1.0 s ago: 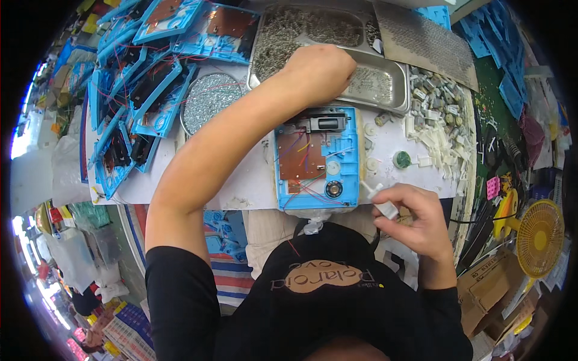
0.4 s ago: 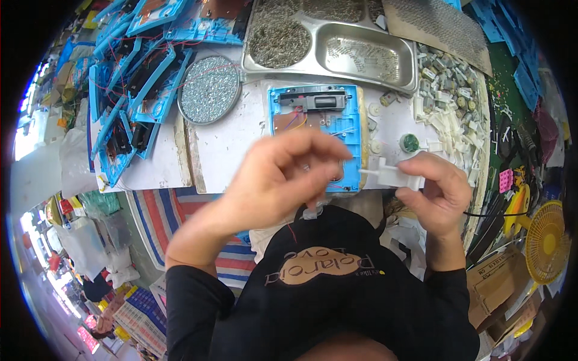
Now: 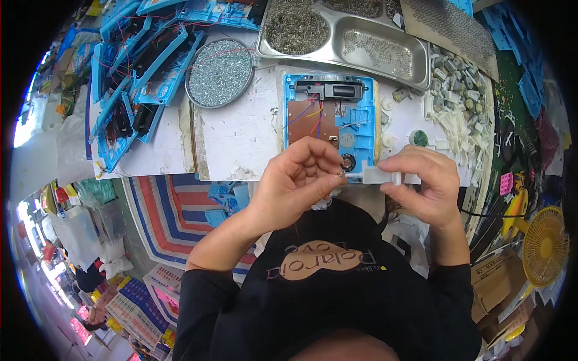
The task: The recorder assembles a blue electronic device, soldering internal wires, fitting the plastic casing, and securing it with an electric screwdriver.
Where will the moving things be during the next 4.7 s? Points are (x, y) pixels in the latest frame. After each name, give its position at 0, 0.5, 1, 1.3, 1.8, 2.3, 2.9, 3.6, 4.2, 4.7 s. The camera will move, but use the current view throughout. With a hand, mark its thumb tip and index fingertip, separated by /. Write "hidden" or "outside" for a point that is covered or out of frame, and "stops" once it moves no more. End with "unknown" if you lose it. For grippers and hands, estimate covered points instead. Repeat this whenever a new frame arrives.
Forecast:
white plastic plunger part: (379, 176) (383, 171) (421, 166) (444, 164) (402, 168) (411, 176) (369, 146) (352, 141) stops
small metal spring: (345, 175) (350, 182) (356, 190) (364, 187) (376, 182) (388, 178) hidden hidden hidden hidden
left hand: (337, 178)/(336, 154) (351, 180)/(357, 172) (355, 163)/(333, 198) (382, 96)/(347, 105) (384, 173)/(380, 162) (359, 128)/(353, 118) (326, 129)/(325, 124) (333, 133)/(330, 128) (323, 132)/(322, 129) (319, 133)/(320, 132)
right hand: (380, 188)/(383, 165) (359, 180)/(359, 160) (367, 202)/(366, 197) (415, 157)/(423, 143) (398, 163)/(393, 150) (428, 188)/(411, 167) (380, 158)/(385, 142) (365, 148)/(368, 135) (440, 133)/(444, 120) (456, 90)/(458, 80)

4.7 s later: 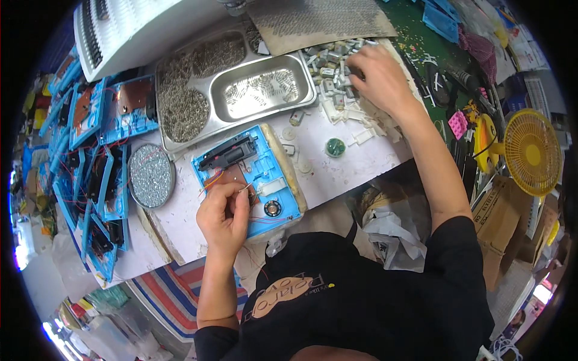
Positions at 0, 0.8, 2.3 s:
left hand: (242, 191)/(241, 190) (313, 208)/(325, 205) (324, 260)/(336, 260)
right hand: (355, 73)/(352, 62) (334, 221)/(315, 199) (340, 273)/(314, 235)

